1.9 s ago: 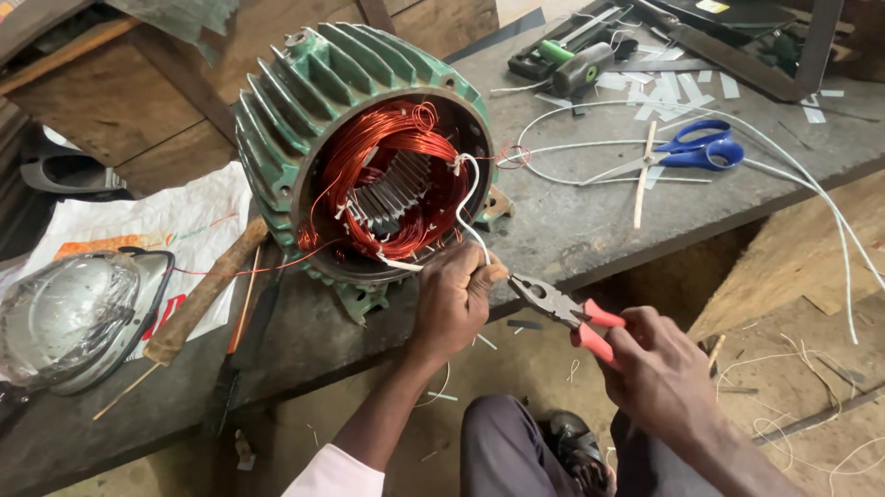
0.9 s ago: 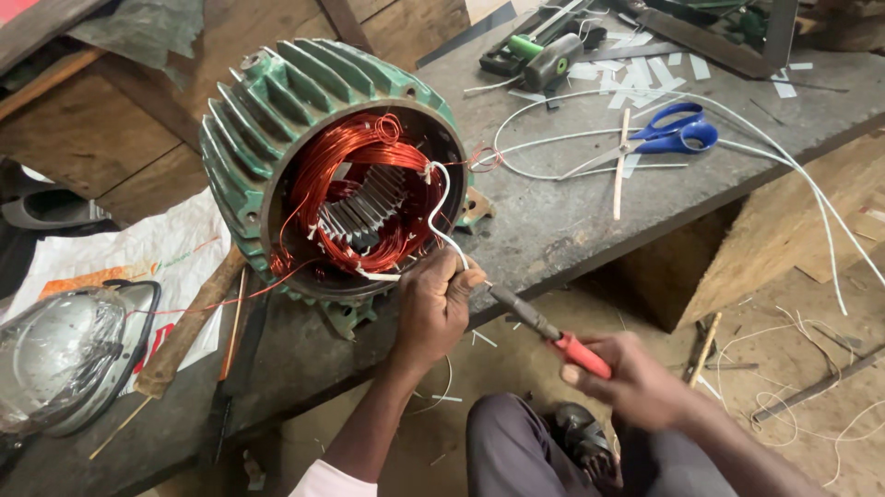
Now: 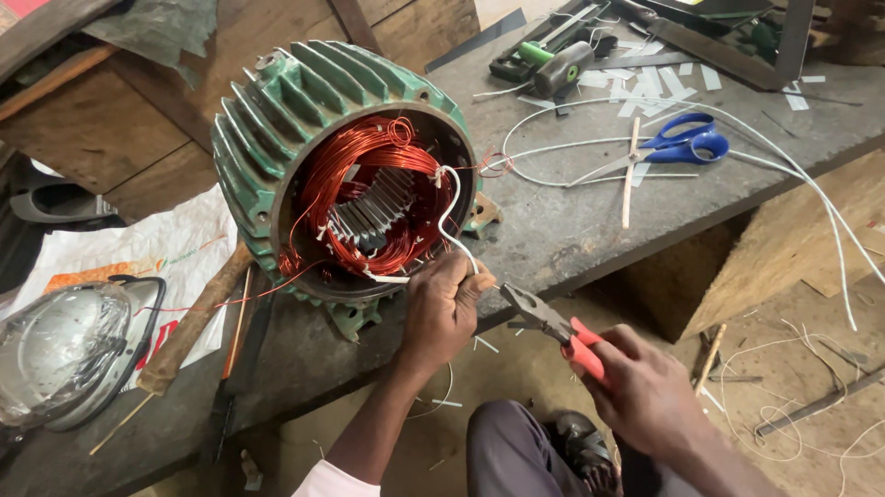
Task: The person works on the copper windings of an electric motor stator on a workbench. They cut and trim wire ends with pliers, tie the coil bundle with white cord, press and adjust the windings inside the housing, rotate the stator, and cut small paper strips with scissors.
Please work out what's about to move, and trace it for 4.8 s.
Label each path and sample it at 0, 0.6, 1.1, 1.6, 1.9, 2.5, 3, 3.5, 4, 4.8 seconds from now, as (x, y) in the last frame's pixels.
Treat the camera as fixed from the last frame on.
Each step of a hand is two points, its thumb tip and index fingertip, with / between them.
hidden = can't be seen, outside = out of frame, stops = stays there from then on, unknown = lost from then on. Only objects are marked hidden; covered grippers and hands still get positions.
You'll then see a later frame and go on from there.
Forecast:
red-handled pliers: (561, 331) (597, 312) (634, 332) (832, 212) (833, 69) (821, 49) stops
blue-handled scissors: (660, 149) (660, 149) (660, 149) (660, 149) (660, 149) (771, 90) (883, 30) (776, 127) (709, 144) (678, 96)
white sleeved stator lead wire: (442, 228) (490, 209) (520, 209) (567, 187) (560, 163) stops
thin cream sleeve strip: (631, 171) (631, 171) (631, 171) (631, 171) (631, 171) (631, 171) (750, 37) (748, 50) (703, 64) (665, 86)
long white sleeving tube: (658, 101) (658, 101) (658, 101) (658, 101) (658, 101) (658, 101) outside outside (744, 5) (674, 44)
left hand: (492, 271)/(475, 278) (560, 245)/(542, 253) (595, 251)/(580, 255) (643, 222)/(622, 205) (746, 268)/(744, 254) (687, 118)/(671, 130) (704, 60)/(698, 58) (682, 73)/(680, 69) (645, 86)/(640, 87) (592, 210)/(573, 204)
right hand: (583, 378)/(583, 356) (638, 354)/(638, 315) (686, 376)/(696, 386) (869, 219)/(865, 237) (864, 56)/(879, 46) (705, 81)/(704, 63) (843, 60)/(808, 60) (815, 129)/(743, 169) (710, 157)/(686, 179) (616, 211)/(608, 194)

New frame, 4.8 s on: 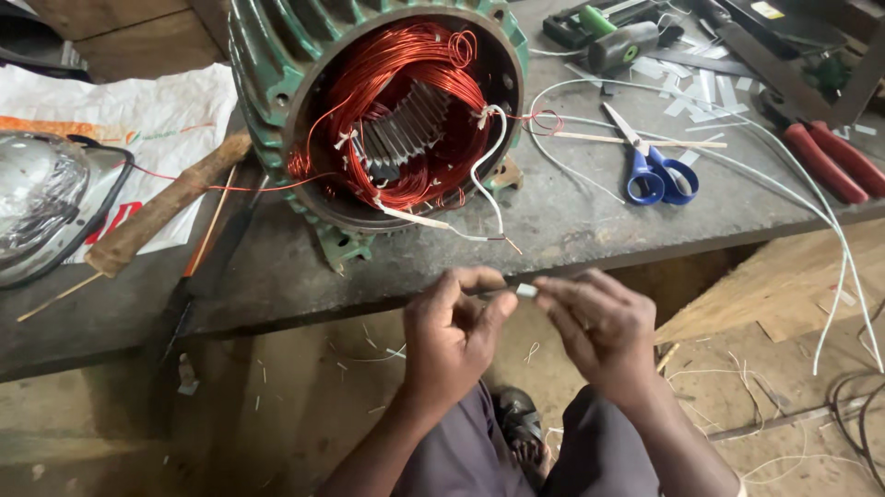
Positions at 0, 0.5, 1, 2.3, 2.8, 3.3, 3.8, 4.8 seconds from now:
white sleeved stator lead wire: (484, 191) (501, 203) (523, 231) (520, 251) (515, 233) (507, 209) (517, 183) (522, 216)
left hand: (512, 294)/(492, 278) (510, 247)/(505, 236) (534, 273)/(527, 264) (509, 301)/(526, 286) (501, 279)/(521, 266) (490, 258)/(515, 243) (456, 246)/(475, 233) (484, 225)/(496, 213)
right hand: (543, 300)/(540, 278) (552, 279)/(556, 261) (569, 304)/(570, 290) (555, 298)/(549, 306) (537, 281)/(540, 280) (523, 266)/(533, 247) (582, 281)/(522, 235) (541, 237)/(527, 204)

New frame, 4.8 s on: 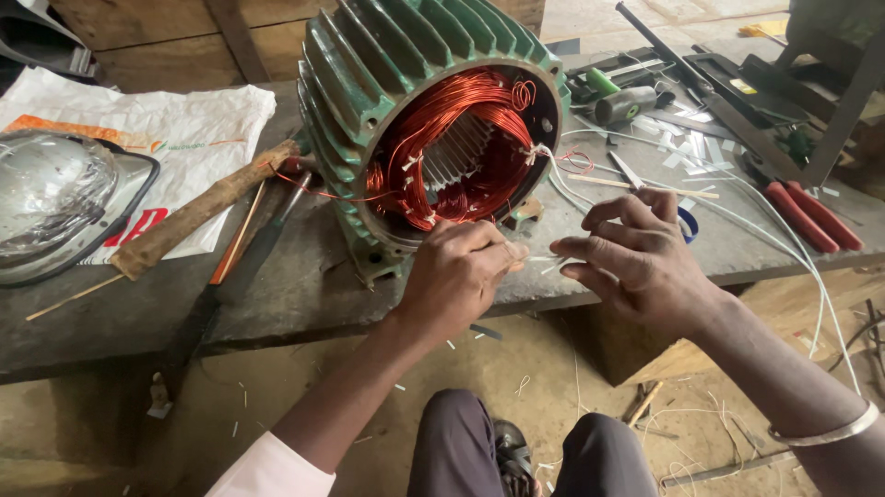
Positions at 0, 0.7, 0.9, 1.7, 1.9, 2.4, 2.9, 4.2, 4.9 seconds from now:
white sleeved stator lead wire: (550, 258) (532, 252) (539, 255) (542, 256) (539, 251) (537, 247) (529, 249) (506, 262) (529, 262)
left hand: (509, 264)/(522, 253) (491, 259)/(500, 249) (517, 266)/(523, 253) (537, 263)/(541, 249) (535, 263)/(534, 243) (527, 259)/(524, 249) (522, 257)/(525, 242) (466, 259)/(457, 253) (493, 273)/(489, 241)
right hand: (565, 279)/(555, 247) (550, 259)/(559, 252) (553, 266)/(557, 256) (552, 260)/(552, 251) (548, 259)/(547, 247) (552, 258)/(545, 245) (539, 264)/(535, 251) (532, 276)/(527, 260) (540, 268)/(548, 253)

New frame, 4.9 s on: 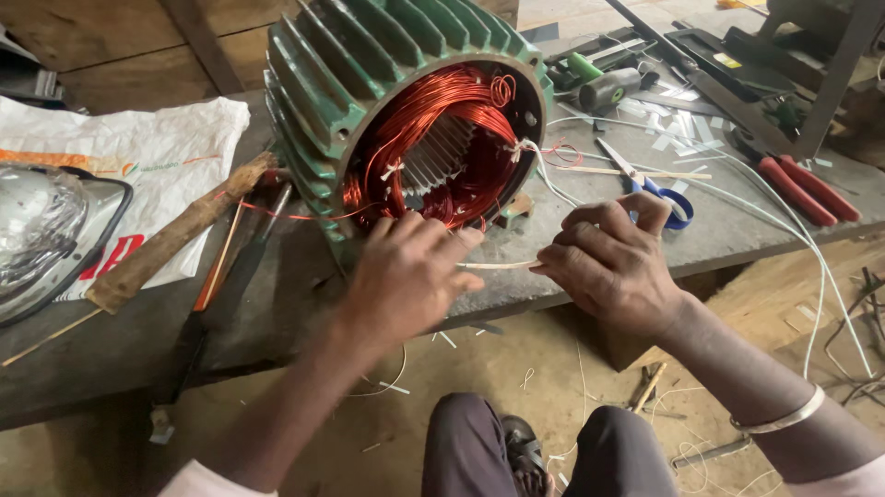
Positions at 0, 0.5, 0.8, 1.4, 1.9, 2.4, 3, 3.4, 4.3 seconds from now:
white sleeved stator lead wire: (523, 265) (527, 279) (521, 263) (458, 268) (539, 262) (529, 255) (526, 251) (464, 271) (465, 273)
left hand: (484, 280)/(478, 246) (513, 290)/(507, 281) (490, 269)/(486, 258) (427, 273)/(411, 268) (500, 288)/(494, 261) (507, 270)/(511, 257) (401, 273)/(424, 252) (448, 283)/(455, 270) (451, 282)/(451, 273)
right hand: (535, 270)/(542, 254) (538, 297)/(547, 282) (534, 298)/(530, 257) (493, 267)/(496, 261) (575, 269)/(549, 235) (554, 262)/(541, 243) (538, 169)/(519, 174) (477, 287)/(473, 262) (493, 286)/(476, 264)

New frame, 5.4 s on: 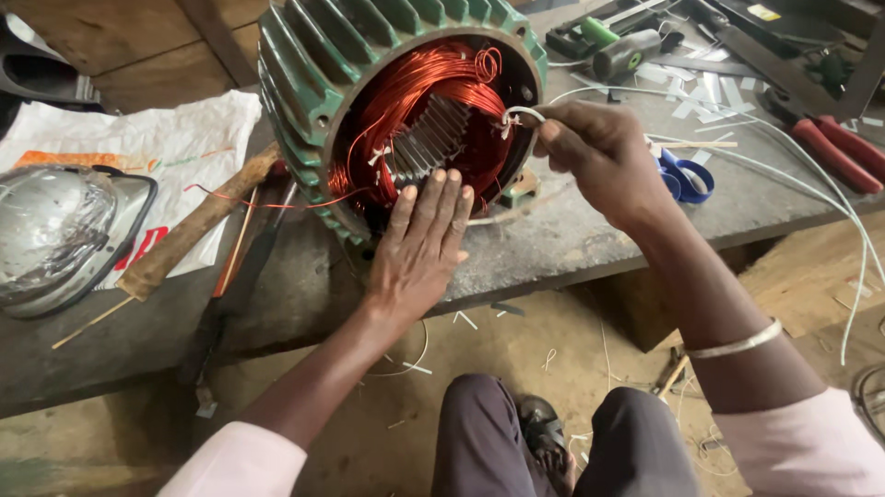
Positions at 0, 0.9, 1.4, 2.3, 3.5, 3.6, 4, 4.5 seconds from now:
white sleeved stator lead wire: (532, 204) (522, 193) (505, 169) (487, 157) (462, 160) (462, 160) (463, 163) (464, 173)
left hand: (465, 252)/(466, 190) (413, 236)/(387, 196) (435, 216)/(425, 181) (474, 102)/(480, 101) (451, 121)/(443, 110) (440, 123)/(434, 109) (427, 125)/(422, 110) (424, 112)/(417, 109)
right hand: (544, 130)/(530, 127) (546, 157)/(557, 146) (524, 116)/(537, 99) (458, 158)/(513, 108) (439, 183)/(486, 116) (438, 183)/(480, 117) (440, 177)/(475, 121) (442, 170)/(476, 114)

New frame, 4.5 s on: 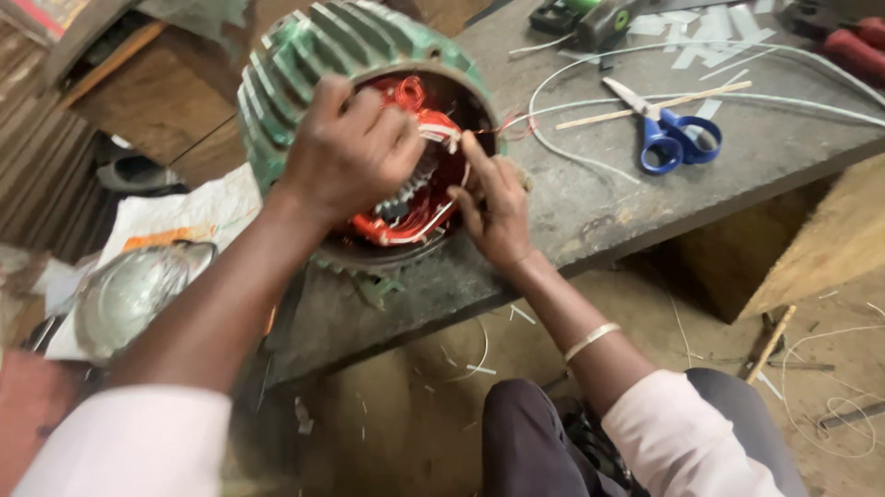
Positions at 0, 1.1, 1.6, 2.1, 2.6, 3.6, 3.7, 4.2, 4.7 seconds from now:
white sleeved stator lead wire: (463, 179) (470, 179) (468, 160) (475, 177) (466, 197) (484, 191) (491, 192) (483, 178) (483, 178)
left hand: (407, 131)/(399, 130) (375, 236)/(362, 234) (406, 138)/(405, 128) unknown
right hand: (445, 180)/(463, 117) (376, 241)/(393, 213) (454, 151)/(476, 120) (469, 141)/(487, 139) (479, 149)/(495, 143) (476, 127)/(473, 128) (494, 128)/(484, 126) (546, 203)/(548, 205) (521, 232)/(516, 182)

